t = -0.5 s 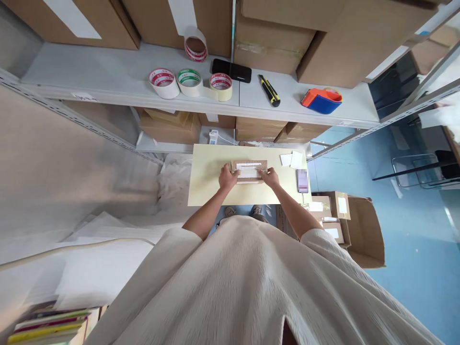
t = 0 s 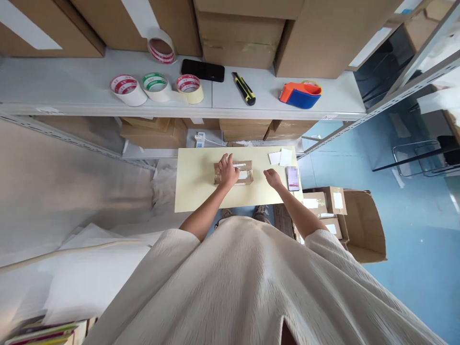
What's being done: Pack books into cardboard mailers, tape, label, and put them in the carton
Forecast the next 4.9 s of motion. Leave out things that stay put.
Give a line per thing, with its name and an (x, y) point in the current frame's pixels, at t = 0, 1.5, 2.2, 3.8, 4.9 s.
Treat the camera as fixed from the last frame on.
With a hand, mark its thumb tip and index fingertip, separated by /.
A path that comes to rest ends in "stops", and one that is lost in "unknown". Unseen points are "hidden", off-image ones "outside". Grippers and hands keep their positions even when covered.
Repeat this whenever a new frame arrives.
white shipping label: (285, 157) (284, 151) (279, 154) (295, 155) (213, 185)
left hand: (237, 169)/(234, 154) (272, 167)/(272, 163) (271, 163)/(269, 155) (283, 155)/(280, 153) (214, 176)/(209, 174)
right hand: (264, 170)/(264, 173) (280, 156)/(279, 157) (282, 150)/(283, 155) unknown

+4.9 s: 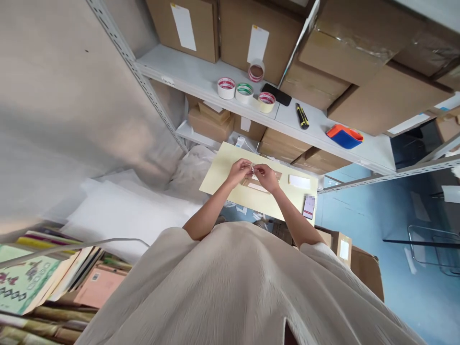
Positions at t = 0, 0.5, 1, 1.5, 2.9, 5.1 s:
white shipping label: (253, 172) (237, 173) (233, 172) (232, 173) (234, 173) (250, 160)
left hand: (254, 166)/(250, 164) (238, 167)/(235, 165) (234, 165)/(229, 165) (234, 166)/(228, 166) (235, 166)/(228, 165) (211, 157)/(206, 152)
right hand: (254, 169)/(253, 169) (239, 169)/(237, 170) (233, 169)/(232, 169) (231, 167)/(231, 169) (234, 167)/(232, 169) (256, 156)/(256, 161)

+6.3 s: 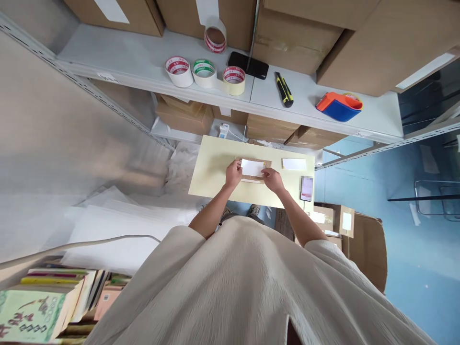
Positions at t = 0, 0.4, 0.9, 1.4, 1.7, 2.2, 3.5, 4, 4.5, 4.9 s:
small brown cardboard mailer box: (253, 171) (252, 170) (252, 170) (254, 171) (258, 174) (304, 206) (356, 254) (339, 246) (337, 242) (338, 242)
white shipping label: (252, 168) (254, 167) (259, 168) (259, 172) (261, 177) (312, 216) (363, 256) (340, 248) (341, 244) (340, 242)
left hand: (240, 169)/(242, 164) (241, 170)/(244, 163) (254, 173)/(247, 161) (241, 171)/(237, 165) (243, 174)/(239, 165) (287, 200)/(286, 186) (337, 249)/(338, 236) (331, 242)/(338, 232) (327, 245)/(331, 231) (325, 243)/(328, 233)
right hand: (264, 174)/(259, 173) (261, 173)/(258, 170) (254, 179)/(255, 164) (267, 175)/(265, 173) (270, 183)/(269, 178) (310, 226)/(315, 215) (357, 266)/(355, 261) (336, 257)/(335, 256) unknown

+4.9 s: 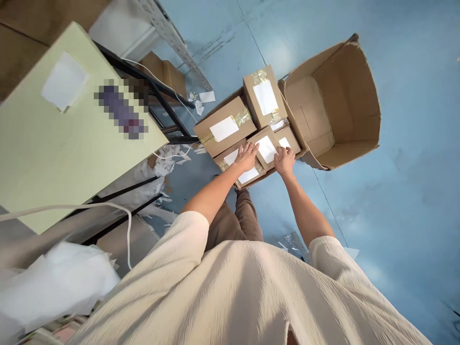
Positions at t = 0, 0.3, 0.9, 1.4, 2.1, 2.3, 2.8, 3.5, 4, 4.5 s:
white shipping label: (266, 149) (264, 148) (264, 159) stops
small pink book: (71, 340) (71, 340) (71, 340) (71, 340) (71, 340) (71, 340) (71, 340) (80, 338) outside outside
left hand: (256, 160)/(259, 143) (230, 164)/(233, 144) (109, 217)/(97, 196) (47, 253)/(32, 240) (25, 290)/(19, 285) (43, 310)/(38, 307) (78, 327)/(70, 328) (95, 330)/(94, 329) outside/(60, 344) outside
right hand: (275, 155)/(279, 148) (256, 157)/(257, 152) (132, 197)/(143, 187) (36, 225)/(55, 213) (12, 251)/(26, 245) (26, 273)/(38, 268) (56, 309)/(65, 303) (86, 322)/(90, 317) (48, 341)/(50, 329) outside

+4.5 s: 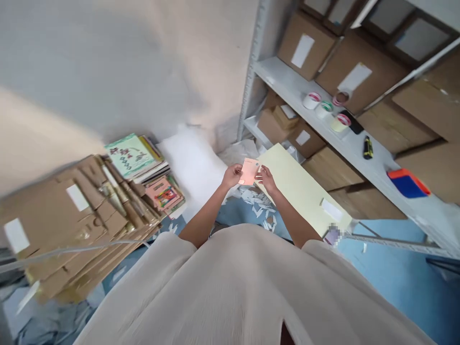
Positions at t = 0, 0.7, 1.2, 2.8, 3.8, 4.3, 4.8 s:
small pink book: (249, 172) (308, 197) (303, 197) (302, 200) (293, 190) (297, 196) (300, 193)
left hand: (240, 174)/(244, 171) (300, 192)/(304, 195) (291, 193)/(294, 193) (290, 204)/(295, 203) (282, 193)/(285, 191) (288, 199)/(291, 197) (293, 184)/(293, 184)
right hand: (259, 167)/(258, 166) (312, 201)/(311, 204) (301, 207)/(302, 207) (301, 204)/(300, 206) (291, 200)/(290, 198) (296, 204)/(295, 205) (301, 197)/(297, 198)

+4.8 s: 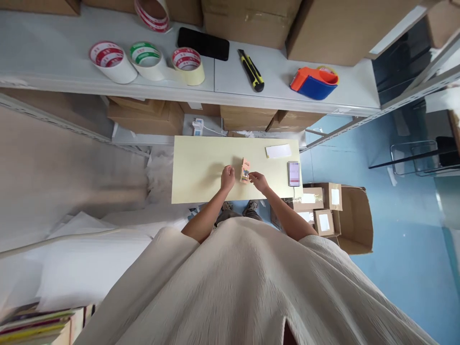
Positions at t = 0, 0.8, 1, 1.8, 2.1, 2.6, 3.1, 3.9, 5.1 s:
small pink book: (245, 172) (225, 165) (211, 159) (187, 149) stops
orange and blue tape dispenser: (314, 82) (314, 82) (314, 82) (314, 82) (314, 82) (314, 82) (314, 85) (280, 176) (283, 186)
left hand: (232, 169)/(234, 165) (223, 191)/(225, 174) (214, 186)/(212, 169) (201, 183)/(190, 161) (201, 184)/(190, 160) (225, 166)/(214, 148) (251, 160)/(245, 144) (255, 181)/(250, 170) (204, 223)/(192, 216)
right hand: (249, 175)/(248, 177) (235, 190)/(230, 175) (221, 185)/(216, 171) (202, 177)/(196, 160) (221, 182)/(217, 167) (282, 140)/(283, 127) (315, 98)/(316, 88) (274, 184)/(273, 181) (220, 203)/(216, 204)

